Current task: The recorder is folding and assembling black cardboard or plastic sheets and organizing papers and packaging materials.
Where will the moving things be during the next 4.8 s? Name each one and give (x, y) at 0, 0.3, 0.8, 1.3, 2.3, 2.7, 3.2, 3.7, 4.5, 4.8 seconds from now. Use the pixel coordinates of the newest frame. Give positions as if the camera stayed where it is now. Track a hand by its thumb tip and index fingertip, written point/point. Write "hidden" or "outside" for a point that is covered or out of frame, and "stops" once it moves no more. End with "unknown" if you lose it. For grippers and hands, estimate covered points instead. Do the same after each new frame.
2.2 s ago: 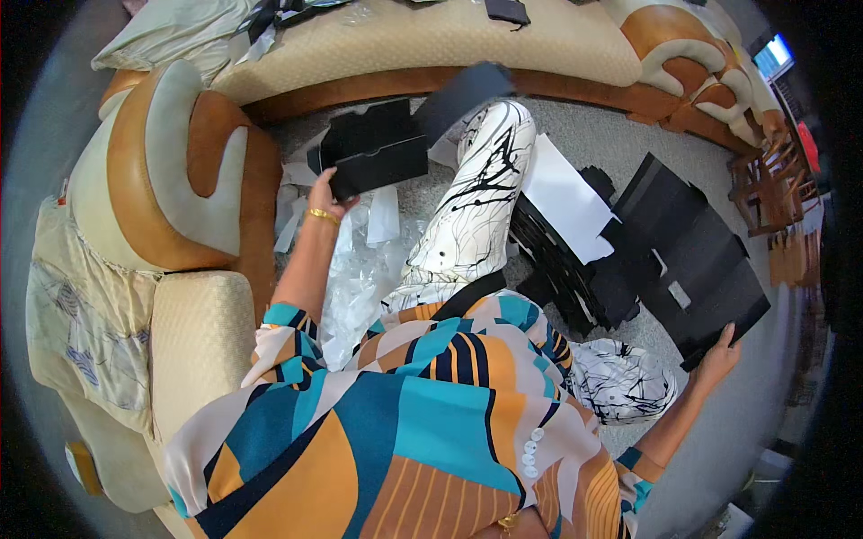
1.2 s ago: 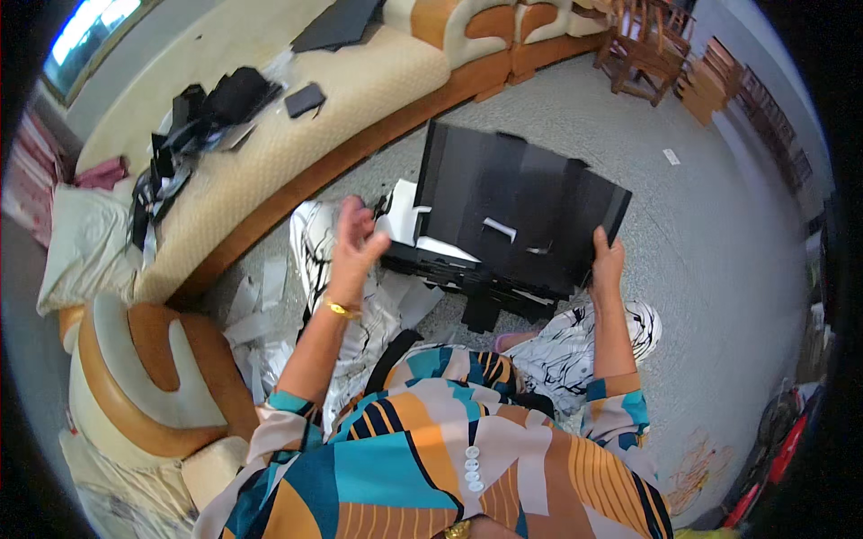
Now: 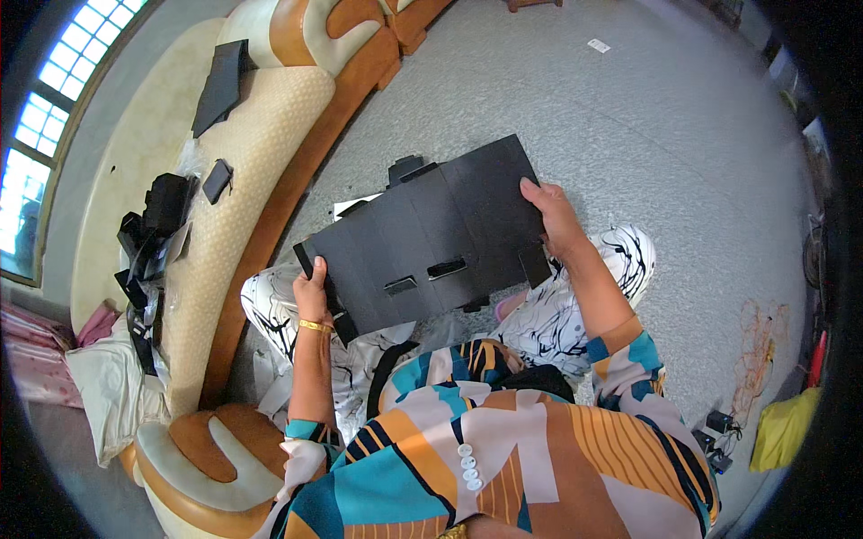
flat black cardboard sheet with slots: (425, 240) (435, 243) (397, 221) (407, 217) (427, 224) (461, 197) (463, 194) (448, 213) (370, 215) (368, 243)
left hand: (321, 257)/(330, 261) (340, 259)/(349, 260) (308, 258)/(313, 255) (304, 264)/(310, 263) (353, 255)/(364, 250) (421, 281)/(383, 259) (379, 272)/(390, 265) (358, 284)/(378, 267) (345, 246)/(359, 237) (334, 264)/(347, 262)
right hand: (521, 182)/(510, 196) (536, 173)/(519, 177) (487, 219)/(508, 167) (528, 177)/(530, 178) (498, 202)/(466, 204) (498, 204)/(483, 200) (505, 198)/(501, 193) (497, 201)/(495, 196) (439, 299)/(425, 305) (442, 207)/(445, 178)

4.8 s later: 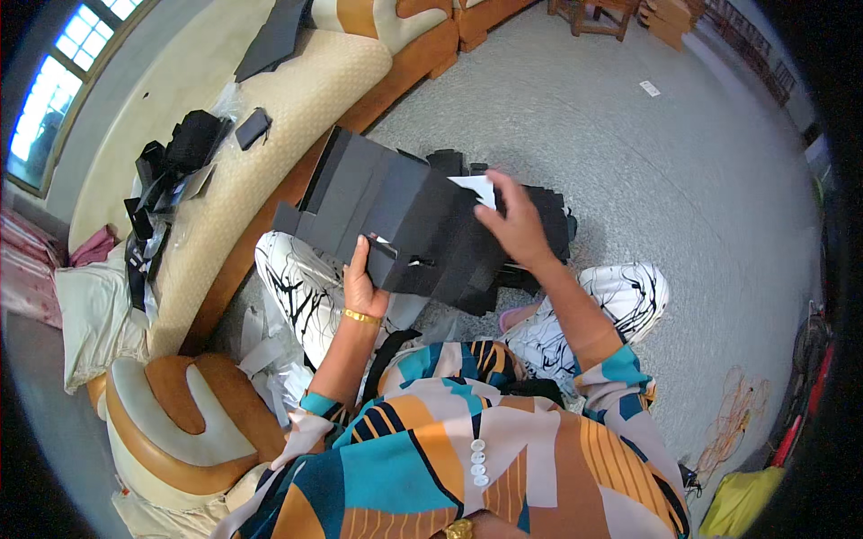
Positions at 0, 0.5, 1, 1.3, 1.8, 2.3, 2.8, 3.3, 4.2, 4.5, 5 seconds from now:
flat black cardboard sheet with slots: (402, 222) (413, 240) (423, 217) (444, 229) (462, 248) (481, 259) (447, 234) (455, 233) (471, 221) (469, 223) (485, 208)
left hand: (361, 236)/(373, 237) (372, 240)/(372, 239) (397, 227)/(391, 218) (410, 229)/(408, 222) (436, 249)/(433, 240) (446, 277)/(447, 264) (421, 236)/(422, 230) (434, 243)/(429, 231) (444, 231)/(443, 226) (446, 220)/(440, 209) (455, 230)/(450, 224)
right hand: (483, 205)/(491, 178) (485, 212)/(485, 225) (507, 181)/(498, 194) (506, 185)/(494, 200) (500, 194)/(518, 166) (529, 203)/(516, 211) (496, 219)/(493, 217) (501, 213)/(496, 207) (519, 195)/(514, 190) (517, 199)/(512, 193) (534, 187)/(533, 182)

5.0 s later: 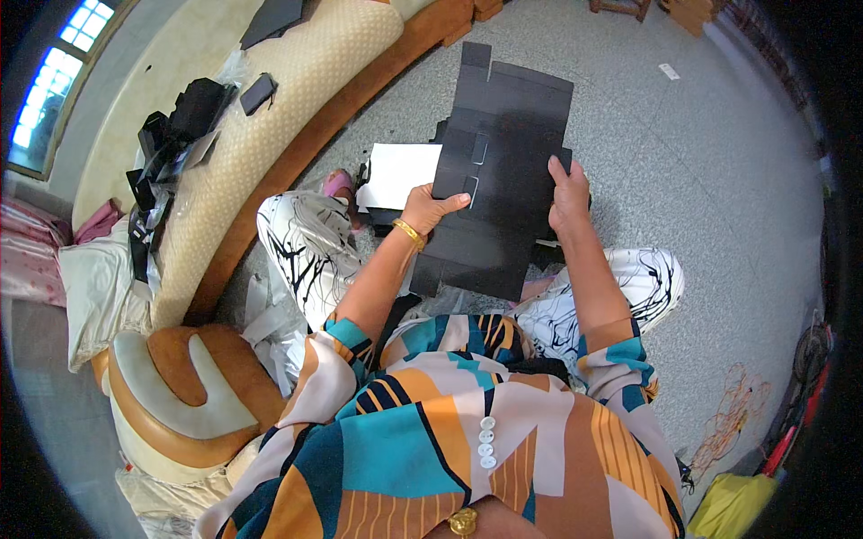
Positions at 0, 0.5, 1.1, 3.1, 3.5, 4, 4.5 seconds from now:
flat black cardboard sheet with slots: (499, 178) (539, 168) (503, 175) (493, 195) (490, 200) (489, 202) (503, 188)
left hand: (468, 199)/(462, 193) (411, 161)/(400, 153) (421, 198)/(420, 201) (463, 221)/(469, 164) (462, 221)/(466, 169) (465, 221)/(468, 169) (431, 173)/(432, 134)
right hand: (552, 158)/(551, 154) (588, 184)/(580, 180) (520, 201)/(514, 199) unknown

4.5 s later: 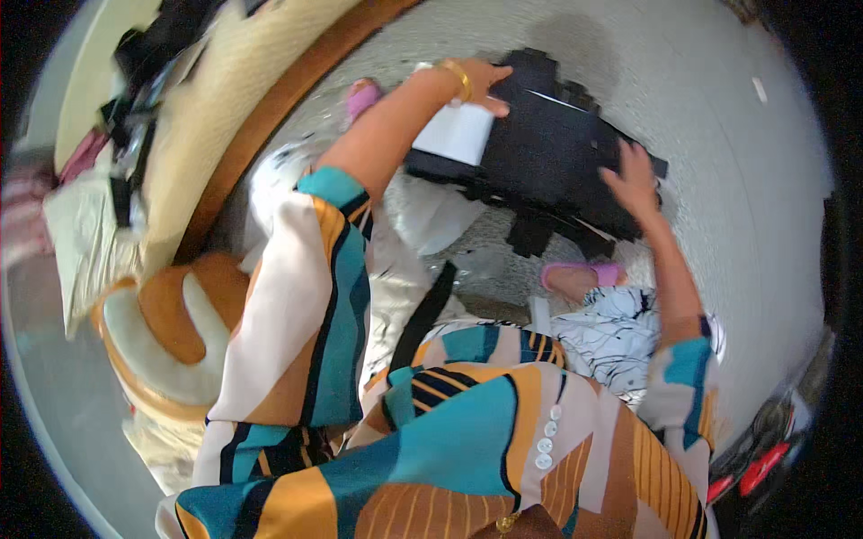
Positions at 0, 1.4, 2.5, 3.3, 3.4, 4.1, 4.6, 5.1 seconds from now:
black cardboard box with lid flap: hidden (274, 218) outside (646, 217) (635, 218) (585, 264) (519, 393) (525, 416)
left hand: (498, 120)/(506, 67) (261, 256)/(261, 254) (674, 512)/(690, 495) (573, 229)/(586, 215) (563, 229)/(571, 205) (522, 228)/(513, 209) (559, 366)/(542, 342) (554, 425)/(539, 407)
right hand: (602, 171)/(621, 141) (707, 269)/(710, 273) (708, 244)/(710, 242) (702, 281)/(708, 283) (702, 296)/(707, 300) (538, 355)/(542, 347) (576, 382)/(592, 361) (594, 390)/(615, 369)

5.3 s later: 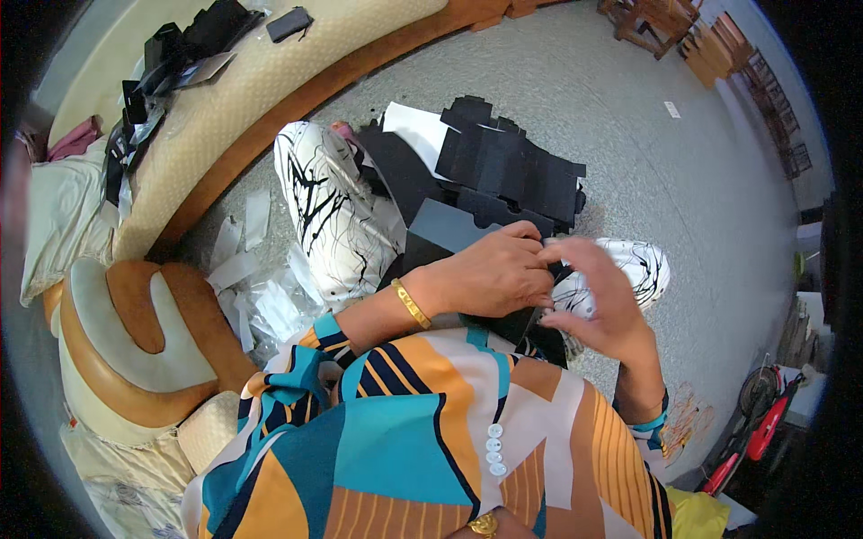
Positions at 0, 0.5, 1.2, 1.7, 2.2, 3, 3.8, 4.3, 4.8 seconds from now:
black cardboard box with lid flap: (452, 240) (479, 252) (497, 249) (525, 276) (494, 246) (393, 258) (435, 175) (388, 185) (399, 179)
left hand: (542, 307)/(531, 292) (550, 292)/(528, 275) (562, 297)/(540, 289) (552, 264)/(532, 263) (299, 105)/(317, 139) (181, 228)/(194, 243) (290, 270)/(331, 271) (425, 228)/(441, 221) (408, 235)/(429, 217)
right hand: (549, 322)/(554, 252) (513, 327)/(534, 270) (514, 357)/(508, 318) (503, 331)/(523, 309) (693, 304)/(648, 309) (556, 273)/(546, 255) (558, 187)/(531, 161) (518, 221)/(510, 212) (513, 194)/(480, 194)

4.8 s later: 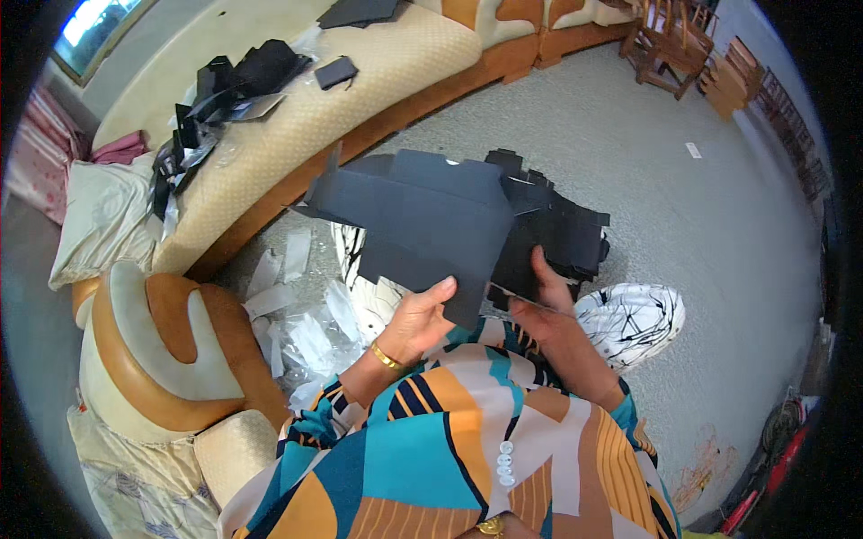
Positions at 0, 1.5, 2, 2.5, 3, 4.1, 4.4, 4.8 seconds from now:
black cardboard box with lid flap: (438, 229) (456, 240) (444, 209) (440, 203) (455, 199) (454, 152) (424, 163) (450, 176)
left hand: (445, 279)/(464, 264) (444, 281)/(437, 253) (475, 275)/(465, 244) (417, 255)/(422, 228) (398, 219)/(405, 209) (433, 308)/(451, 207) (398, 204)/(394, 173) (406, 220)/(410, 181)
right hand: (539, 244)/(510, 244) (539, 242)/(519, 250) (533, 177)/(529, 170) (531, 175)/(552, 181) (535, 185)/(554, 195) (526, 115)/(529, 88) (511, 143)/(512, 111) (525, 127)/(520, 109)

